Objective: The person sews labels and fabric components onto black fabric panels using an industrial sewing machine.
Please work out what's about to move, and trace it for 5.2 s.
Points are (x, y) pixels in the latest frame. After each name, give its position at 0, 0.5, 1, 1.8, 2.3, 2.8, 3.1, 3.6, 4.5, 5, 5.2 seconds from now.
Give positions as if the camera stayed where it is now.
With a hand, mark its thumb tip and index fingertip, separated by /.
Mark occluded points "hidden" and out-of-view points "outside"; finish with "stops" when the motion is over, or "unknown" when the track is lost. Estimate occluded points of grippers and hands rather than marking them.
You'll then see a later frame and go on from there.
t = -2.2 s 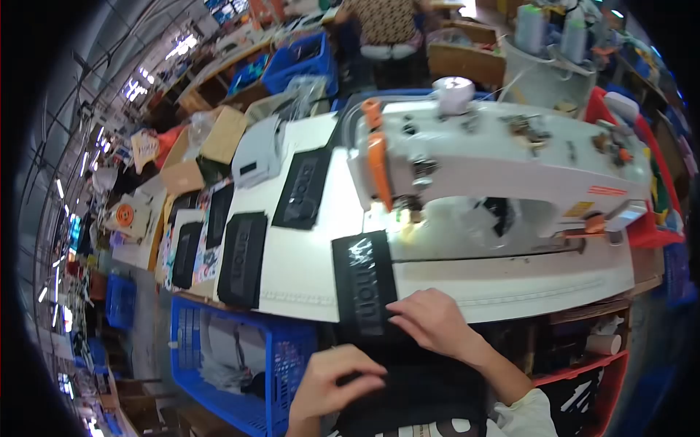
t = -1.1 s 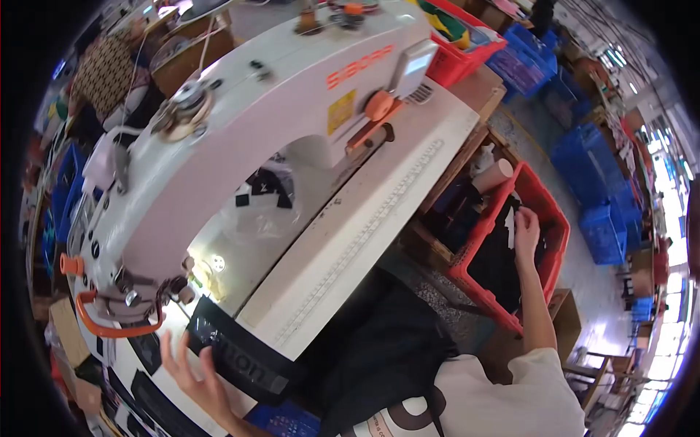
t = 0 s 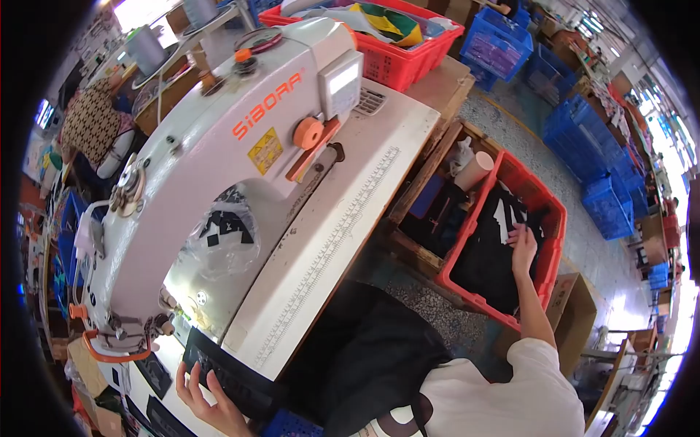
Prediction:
narrow black fabric strip: (518, 222) (294, 365) (215, 375) hidden hidden (224, 377) (225, 384) (223, 363) (225, 365) (215, 357) (213, 357)
left hand: (205, 376)/(196, 368) (288, 373)/(287, 341) (225, 385)/(231, 382) (266, 416)/(244, 411) (300, 431)/(271, 412) (262, 427)/(262, 434) (200, 379)/(211, 367) (190, 341)/(189, 347) (188, 337)/(185, 342) (179, 325)/(177, 328) (175, 325)/(174, 326)
right hand: (519, 226)/(511, 230) (353, 373)/(344, 374) (286, 411)/(252, 401) (282, 391)/(264, 391) (265, 377)/(247, 378) (269, 362)/(245, 361) (289, 398)/(258, 404) (272, 381)/(250, 382) (271, 382)/(260, 386) (253, 377)/(241, 376) (254, 373)/(240, 378)

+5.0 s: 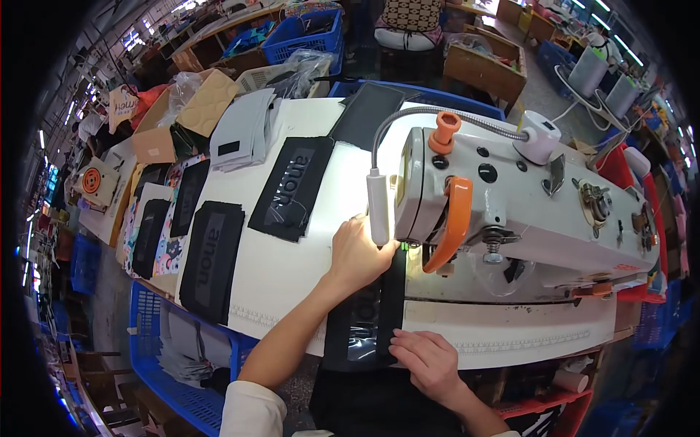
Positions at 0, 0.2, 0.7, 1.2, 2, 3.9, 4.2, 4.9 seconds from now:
black fabric panel with anon logo: (364, 309) (365, 308) (365, 306) (367, 303) (373, 291) hidden hidden (374, 291)
narrow black fabric strip: (394, 306) (393, 304) (392, 303) (395, 302) (397, 303) hidden hidden (407, 312)
left hand: (393, 242)/(383, 236) (393, 239)/(384, 233) (394, 237)/(387, 232) (392, 236)/(388, 229) (380, 252)/(371, 238) unknown
right hand: (402, 356)/(398, 346) (407, 355)/(394, 346) (407, 355)/(394, 345) (406, 353)/(396, 343) (388, 372)/(391, 362) unknown

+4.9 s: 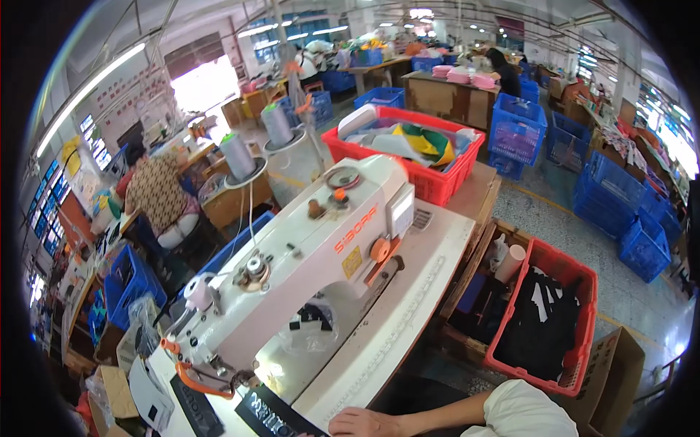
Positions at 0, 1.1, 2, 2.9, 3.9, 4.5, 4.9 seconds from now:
black fabric panel with anon logo: (271, 417) (279, 421) (284, 422) (239, 390) (226, 385) (222, 380) (219, 383)
narrow black fabric strip: (285, 412) (286, 411) (288, 413) (253, 386) hidden hidden hidden
left hand: outside/(323, 436) outside (250, 392)/(242, 388) (208, 349)/(202, 346) (265, 407)/(259, 392) (258, 401)/(254, 387) (259, 398)/(252, 388)
right hand: outside outside outside/(335, 436) (282, 395)/(271, 393) (276, 397)/(263, 391) stops

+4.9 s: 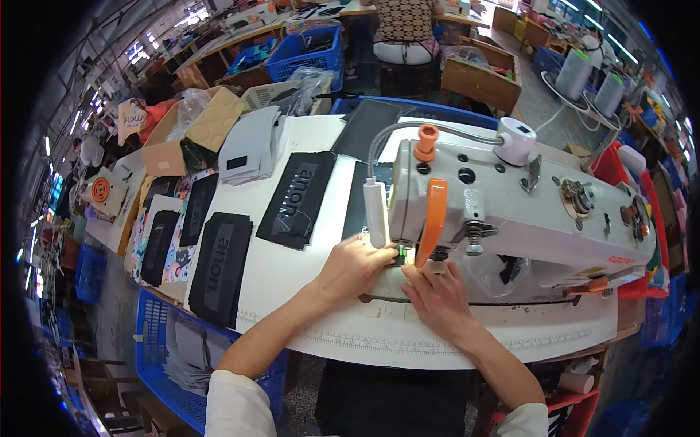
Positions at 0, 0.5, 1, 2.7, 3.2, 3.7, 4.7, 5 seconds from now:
black fabric panel with anon logo: (360, 210) (347, 197) (301, 199) stops
black fabric panel with anon logo: (220, 268) (220, 268) (219, 258) (383, 322) stops
left hand: (388, 267)/(395, 253) (326, 198)/(310, 193) (232, 260)/(207, 242) unknown

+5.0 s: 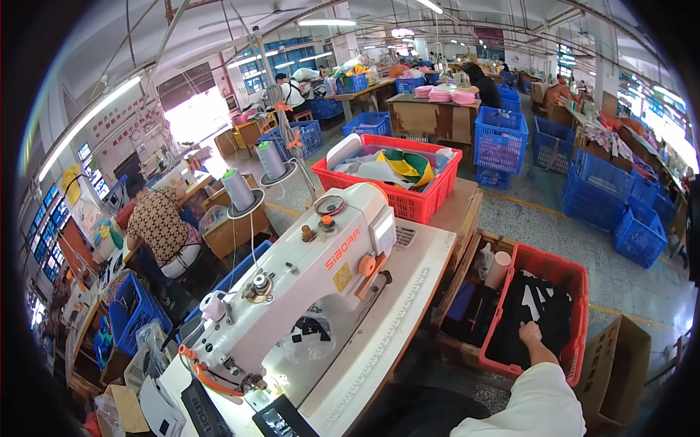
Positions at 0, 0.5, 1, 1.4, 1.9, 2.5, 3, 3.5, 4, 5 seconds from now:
black fabric panel with anon logo: (283, 422) (283, 422) (283, 422) (283, 422) (283, 422) outside (280, 436) outside stops
narrow black fabric strip: hidden hidden hidden (528, 287) (351, 384) (314, 422) (312, 433) (292, 424) (298, 424) (298, 424)
left hand: (351, 372)/(350, 368) (349, 362)/(348, 357) (349, 359)/(348, 352) (341, 391)/(339, 383) outside outside (292, 431)/(286, 425) (266, 407)/(265, 411) stops
right hand: (520, 323)/(526, 328) (514, 318)/(521, 323) (511, 321)/(518, 326) (523, 282)/(520, 291) (346, 393)/(350, 403) (301, 415)/outside (301, 432)/outside outside/(298, 433) (334, 436)/outside outside

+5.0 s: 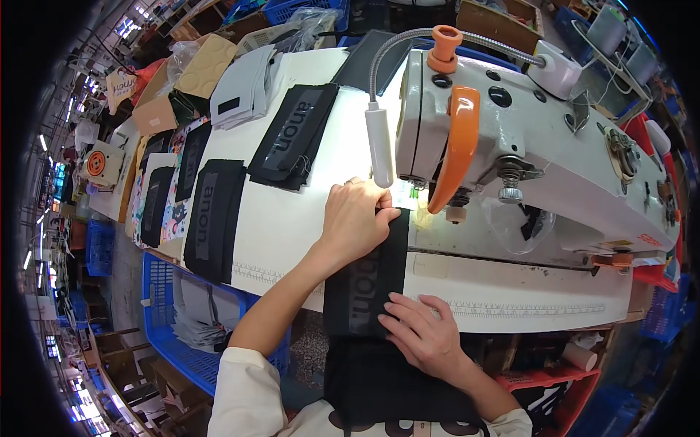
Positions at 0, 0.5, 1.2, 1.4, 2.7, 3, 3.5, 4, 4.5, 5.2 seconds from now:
black fabric panel with anon logo: (366, 275) (366, 282) (369, 263) (369, 262) (373, 247) (373, 247) (375, 243) (380, 258) (377, 237) (377, 171)
narrow black fabric strip: (396, 272) (395, 277) (400, 260) (400, 259) (400, 248) (400, 249) (400, 248) (402, 265) (402, 240) (403, 193)
left hand: (393, 212)/(381, 212) (394, 212)/(381, 213) (400, 189)/(387, 185) (399, 188)/(387, 183) (375, 320)/(393, 305) (375, 323)/(393, 309) (375, 321)/(397, 313) (381, 194)/(369, 185) (379, 171)/(376, 152) (390, 109)/(384, 111)
right hand: (400, 332)/(388, 318) (402, 329)/(393, 323) (410, 309)/(399, 300) (409, 308)/(399, 298) (404, 339)/(402, 323) (404, 340)/(403, 324) (400, 342)/(405, 326) (401, 351)/(416, 347) (409, 311)/(412, 299) (401, 253)/(411, 223)

